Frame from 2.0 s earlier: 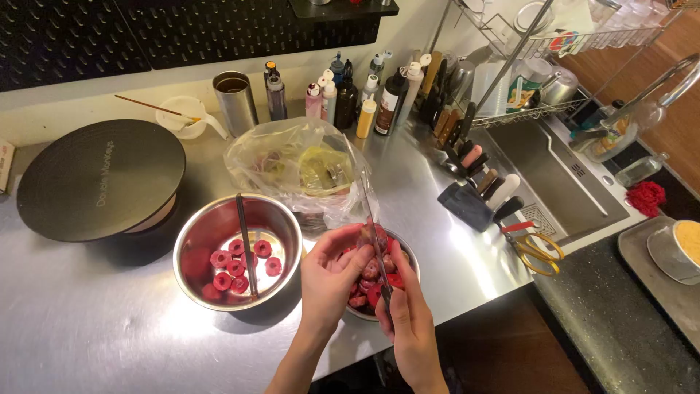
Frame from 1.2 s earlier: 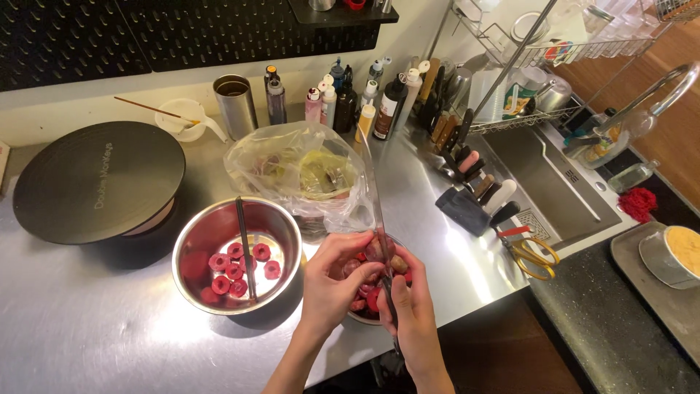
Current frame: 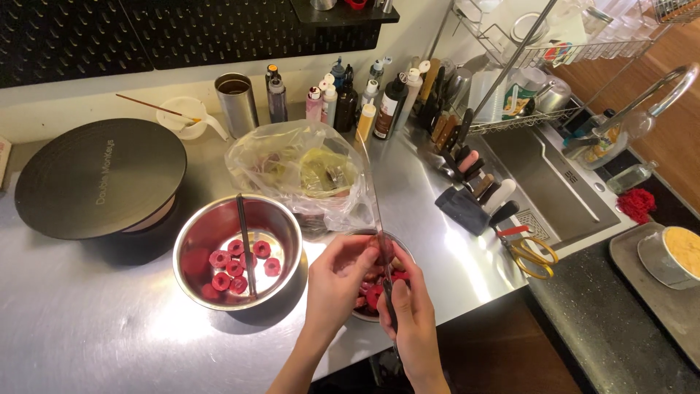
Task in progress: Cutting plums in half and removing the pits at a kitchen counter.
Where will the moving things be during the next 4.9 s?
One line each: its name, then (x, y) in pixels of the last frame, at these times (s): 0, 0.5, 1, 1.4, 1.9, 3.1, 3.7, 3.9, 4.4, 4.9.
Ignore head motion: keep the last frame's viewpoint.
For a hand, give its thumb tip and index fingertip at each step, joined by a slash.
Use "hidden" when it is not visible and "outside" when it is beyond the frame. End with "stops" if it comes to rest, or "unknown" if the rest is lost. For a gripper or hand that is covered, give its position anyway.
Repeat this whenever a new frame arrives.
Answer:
long kitchen knife with black handle: (381, 238) (390, 236) (388, 234) (385, 236) (392, 235) (365, 238) (430, 241) (438, 241) (434, 243) (400, 217)
dark red plum: (378, 250) (385, 248) (380, 245) (378, 246) (382, 249) (366, 284) hidden hidden hidden hidden
dark red plum: hidden hidden hidden hidden hidden hidden hidden hidden (322, 175) (376, 222)
left hand: (372, 254)/(373, 241) (383, 269)/(376, 237) (381, 265)/(374, 235) (379, 265)/(374, 238) (369, 269)/(377, 238) (362, 268)/(362, 277) (314, 173)/(314, 167) (338, 198)/(339, 195) (325, 185)/(322, 176) (364, 222)/(375, 203)
right hand: (402, 279)/(394, 248) (411, 281)/(401, 249) (412, 285)/(399, 248) (409, 283)/(399, 250) (416, 276)/(394, 252) (381, 265)/(390, 273) (420, 252)/(421, 262) (428, 258)/(428, 269) (424, 262)/(426, 269) (418, 266)/(404, 238)

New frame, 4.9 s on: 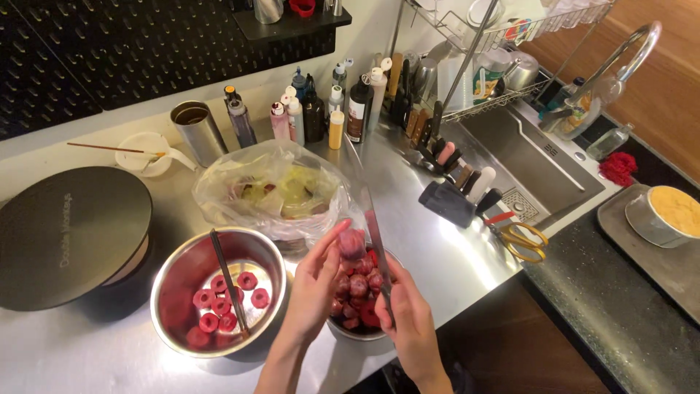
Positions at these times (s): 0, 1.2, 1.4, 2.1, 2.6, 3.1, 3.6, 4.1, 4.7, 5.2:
long kitchen knife with black handle: (374, 235) (357, 257) (363, 256) (364, 257) (373, 258) (370, 260) (373, 261) (380, 254) (377, 254) (401, 248)
dark red plum: (351, 244) (360, 263) (363, 264) (364, 266) (366, 264) (365, 265) (369, 263) (371, 264) (370, 260) (338, 249)
left hand: (338, 248)/(347, 223) (357, 273)/(350, 253) (361, 278)/(352, 256) (359, 272)/(354, 260) (365, 279)/(356, 252) (366, 278)/(354, 261) (364, 267)/(363, 254) (371, 282)/(361, 252) (369, 278)/(355, 251) (326, 269)/(330, 242)
right hand: (400, 287)/(383, 255) (380, 303)/(375, 263) (385, 296)/(376, 265) (384, 296)/(375, 263) (388, 288)/(380, 260) (388, 292)/(377, 263) (391, 296)/(382, 262) (402, 293)/(389, 261) (399, 293)/(385, 258) (385, 304)/(368, 305)

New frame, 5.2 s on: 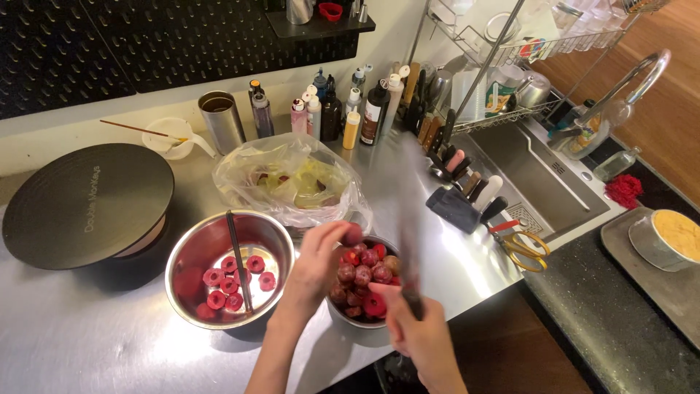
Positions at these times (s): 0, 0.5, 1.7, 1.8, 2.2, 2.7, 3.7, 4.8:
long kitchen knife with black handle: (409, 241) (385, 239) (421, 237) (410, 244) (359, 246) (417, 237) (382, 215) (364, 238)
dark red plum: (351, 234) (369, 295) hidden hidden (362, 306) hidden hidden hidden
dark red plum: hidden hidden hidden hidden hidden hidden (354, 223) (362, 248)
left hand: (338, 252)/(345, 226) (372, 290)/(368, 281) (337, 257)/(332, 271) (365, 283)/(351, 281) (372, 329)/(356, 293) (307, 193)/(313, 189) (354, 237)/(346, 207) (361, 261)/(354, 239)
right hand: (390, 291)/(373, 293) (376, 276)/(378, 280) (400, 268)/(411, 271) (386, 282)/(402, 274) (359, 286)/(381, 266) (407, 257)/(411, 252) (403, 259)/(386, 240) (386, 282)/(379, 251)

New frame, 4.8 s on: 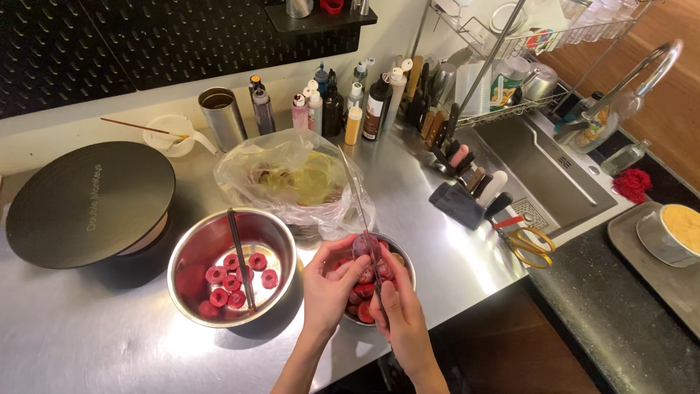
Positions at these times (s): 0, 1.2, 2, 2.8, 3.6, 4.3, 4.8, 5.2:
long kitchen knife with black handle: (367, 238) (374, 243) (374, 239) (386, 240) (375, 231) (423, 222) (376, 218) (401, 210)
dark red plum: (365, 247) (374, 257) (372, 251) (376, 252) (370, 290) (365, 261) (363, 246) hidden
left hand: (364, 260)/(357, 238) (370, 274)/(362, 245) (370, 268)/(359, 235) (375, 272)/(367, 240) (367, 273)/(373, 269) (336, 240)/(348, 259) (360, 246)/(355, 234) (320, 181)/(317, 184)
right hand: (390, 282)/(383, 250) (395, 277)/(384, 255) (397, 279)/(386, 254) (409, 281)/(392, 253) (375, 262)/(380, 266) (410, 249)/(413, 254) (383, 249)/(395, 242) (397, 234)/(407, 233)

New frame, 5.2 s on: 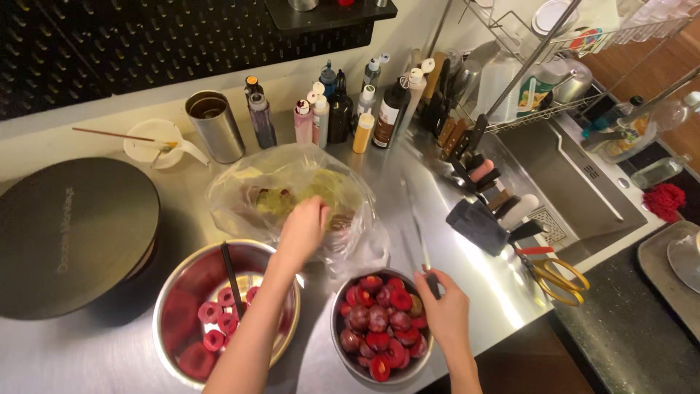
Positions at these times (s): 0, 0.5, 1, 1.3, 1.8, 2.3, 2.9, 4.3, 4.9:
long kitchen knife with black handle: (422, 246) (432, 248) (451, 252) (408, 289) (425, 319) (405, 325) (401, 315) stops
dark red plum: hidden hidden (337, 208) (407, 301) (414, 324) (401, 324) (400, 323) (397, 323) (402, 337)
left hand: (328, 207)/(324, 208) (348, 235)/(340, 225) (336, 212)/(338, 197) (397, 310)/(399, 283) (411, 344)/(397, 308) (396, 338)/(386, 308) (395, 338)/(385, 305) (396, 340)/(383, 306) (404, 357)/(388, 323)
right hand: (418, 276)/(428, 273) (425, 270)/(428, 262) (463, 289)/(437, 268) (438, 361)/(429, 305) (454, 392)/(434, 329) (435, 392)/(423, 329) (430, 374)/(415, 320) (431, 372)/(411, 320) (444, 391)/(417, 326)

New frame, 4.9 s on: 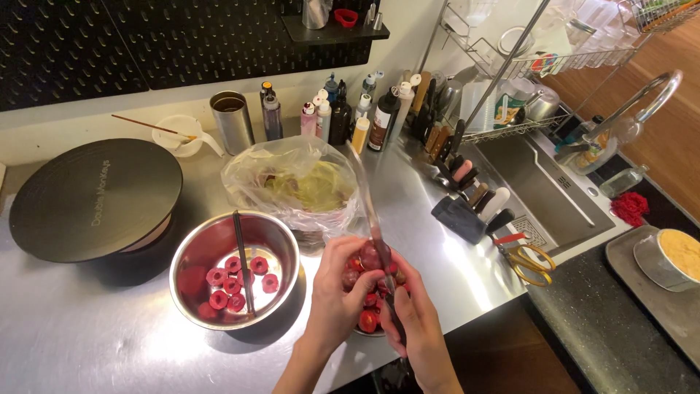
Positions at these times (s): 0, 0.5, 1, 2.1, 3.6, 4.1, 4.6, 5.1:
long kitchen knife with black handle: (377, 238) (385, 239) (381, 238) (380, 248) (327, 272) (395, 241) (412, 262) (451, 223)
dark red plum: (375, 254) (382, 253) (378, 251) (364, 240) (361, 295) (362, 288) (357, 261) hidden
left hand: (376, 270)/(365, 242) (382, 262)/(381, 249) (379, 272)/(367, 233) (356, 256)/(355, 223) (357, 266)/(361, 281) (366, 287)/(357, 282) (372, 274)/(368, 265) (272, 193)/(270, 192)
right hand: (404, 286)/(388, 254) (410, 286)/(398, 251) (405, 286)/(394, 252) (381, 309)/(370, 301) (359, 266)/(377, 273) (397, 262)/(406, 263) (405, 282)/(416, 283) (430, 252)/(428, 248)

